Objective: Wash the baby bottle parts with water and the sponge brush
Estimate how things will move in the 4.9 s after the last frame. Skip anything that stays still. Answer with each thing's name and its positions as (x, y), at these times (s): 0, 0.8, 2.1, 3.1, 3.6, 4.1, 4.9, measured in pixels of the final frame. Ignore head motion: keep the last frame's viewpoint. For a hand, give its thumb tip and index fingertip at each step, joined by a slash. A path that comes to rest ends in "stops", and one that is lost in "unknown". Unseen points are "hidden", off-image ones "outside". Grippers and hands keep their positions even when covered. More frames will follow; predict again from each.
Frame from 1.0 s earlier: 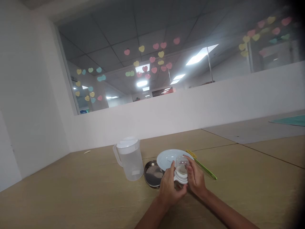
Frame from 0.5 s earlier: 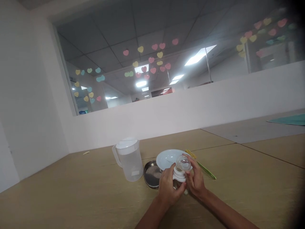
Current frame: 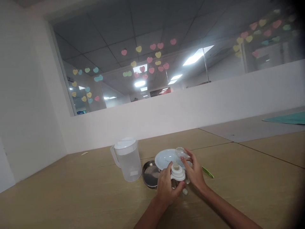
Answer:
right hand: (182, 157)/(184, 150) (179, 160)/(176, 156) (175, 169)/(173, 165) (178, 171)/(173, 165) (173, 173)/(172, 165) (174, 173)/(174, 169) (174, 173)/(173, 169)

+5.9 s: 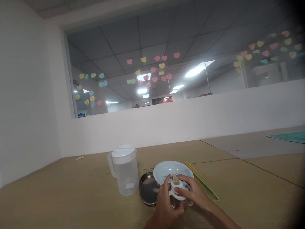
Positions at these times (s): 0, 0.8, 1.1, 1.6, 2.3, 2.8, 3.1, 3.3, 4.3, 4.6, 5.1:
white screw collar ring: (177, 185) (185, 170) (195, 163) (196, 166) (186, 171) (189, 172) (186, 189) (184, 195) (187, 199) (198, 168) (187, 176)
clear silicone nipple: (176, 180) (187, 167) (202, 162) (202, 167) (186, 166) (189, 172) (182, 196) (179, 204) (169, 190) (158, 175) (164, 179)
clear straw with white weight and disc: hidden (180, 179) (182, 175) (185, 172) (177, 175) (176, 174) (171, 179) hidden hidden hidden hidden
left hand: (180, 204)/(170, 175) (181, 204)/(171, 176) (181, 203)/(171, 176) (181, 202)/(171, 177) (182, 202)/(172, 178) (182, 202)/(171, 177) (187, 213)/(179, 190) (184, 208)/(180, 196) (163, 187)/(165, 189) (162, 174)/(160, 173) (158, 180)/(158, 170)
right hand: (175, 186)/(170, 180) (182, 176)/(179, 164) (193, 166)/(191, 158) (191, 166)/(194, 163) (181, 172)/(180, 166) (186, 175)/(184, 164) (187, 192)/(179, 181) (183, 199)/(176, 188) (187, 192)/(183, 197) (190, 167)/(198, 162) (182, 176)/(185, 173)

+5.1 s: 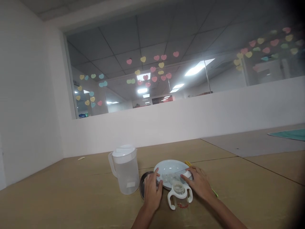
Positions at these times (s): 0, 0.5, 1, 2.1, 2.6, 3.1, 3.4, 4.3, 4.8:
translucent plastic pitcher with white lid: (126, 169) (126, 168) (137, 160) (143, 162) (143, 161) (144, 162) (151, 166) (129, 161) (127, 166)
yellow sponge brush with green handle: (189, 164) (189, 164) (189, 164) (189, 164) (189, 164) (189, 164) (189, 164) (189, 164) (195, 171)
white screw collar ring: (187, 174) (186, 176) (178, 180) stops
left hand: (158, 178)/(158, 169) (134, 169)/(114, 169) (141, 169)/(125, 160) (144, 172)/(134, 161) (144, 172)/(134, 161) (145, 173)/(134, 162) (146, 176)/(136, 165) (137, 169)/(118, 166) (134, 170)/(116, 169)
right hand: (182, 174)/(185, 171) (183, 176)/(183, 173) (188, 173)/(186, 178) (183, 181)/(188, 189) (183, 180)/(187, 189) (183, 180)/(187, 189) (183, 180)/(187, 189) (196, 166)/(196, 173) (202, 183)/(196, 180)

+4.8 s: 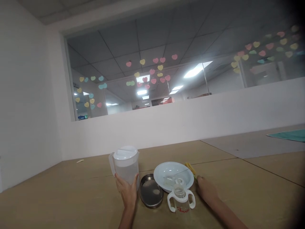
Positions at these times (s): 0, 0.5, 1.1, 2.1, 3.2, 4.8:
yellow sponge brush with green handle: (194, 174) (197, 170) (198, 166) (180, 156) (182, 164) (181, 162)
clear dome bottle cap: hidden hidden hidden hidden (169, 182) (150, 182)
clear straw with white weight and disc: hidden hidden hidden (164, 158) hidden (145, 190)
right hand: (202, 185)/(196, 183) (202, 180)/(197, 172) (205, 175)/(203, 171) (190, 175)/(187, 173) (195, 177)/(194, 177) (197, 176)/(196, 177)

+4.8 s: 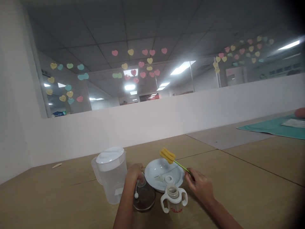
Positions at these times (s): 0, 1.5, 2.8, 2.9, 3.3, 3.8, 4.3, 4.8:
yellow sponge brush with green handle: (178, 163) (182, 163) (180, 162) (181, 161) (180, 163) (178, 163) (179, 162) (186, 159)
clear silicone nipple: (161, 179) (160, 154) (161, 152) (161, 151) (158, 154) (157, 152) (159, 153) (156, 159)
left hand: (141, 183)/(144, 169) (158, 157)/(157, 154) (159, 152)/(160, 150) (158, 152)/(159, 150) (155, 153)/(158, 145) (154, 154)/(158, 144) (155, 153)/(157, 144) (155, 161)/(156, 153)
right hand: (188, 172)/(187, 172) (189, 172)/(188, 173) (188, 173)/(184, 170) (188, 171)/(185, 169) (189, 174)/(184, 169) (187, 173)/(183, 167) (188, 172)/(184, 168) (191, 169)/(190, 166)

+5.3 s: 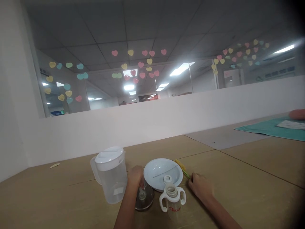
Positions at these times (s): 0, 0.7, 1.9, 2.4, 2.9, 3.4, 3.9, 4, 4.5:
yellow sponge brush with green handle: (184, 172) (183, 166) (185, 159) (187, 161) (184, 173) (176, 162) (176, 162) (176, 162) hidden
white screw collar ring: (168, 179) (168, 179) (142, 185) (143, 194) stops
clear straw with white weight and disc: (135, 192) (135, 192) (135, 192) (135, 192) (134, 185) (159, 161) (158, 157) (151, 154) (159, 165)
thin wire straw brush: (165, 172) (165, 172) (165, 172) (165, 172) (165, 172) (161, 170) (159, 170) (160, 169) (165, 161)
left hand: (141, 188)/(143, 182) (164, 181)/(169, 180) (141, 188)/(142, 184) (144, 191)/(142, 184) (138, 183)/(140, 178) (157, 159)/(160, 162) (156, 158)/(155, 164) (150, 158)/(150, 164) (159, 160)/(164, 165)
right hand: (193, 179)/(192, 182) (183, 171)/(179, 168) (191, 169)/(189, 165) (194, 171)/(191, 168) (190, 178)/(190, 181) (179, 163)/(178, 165) (180, 165)/(179, 169) (180, 165)/(179, 168) (182, 156)/(182, 161)

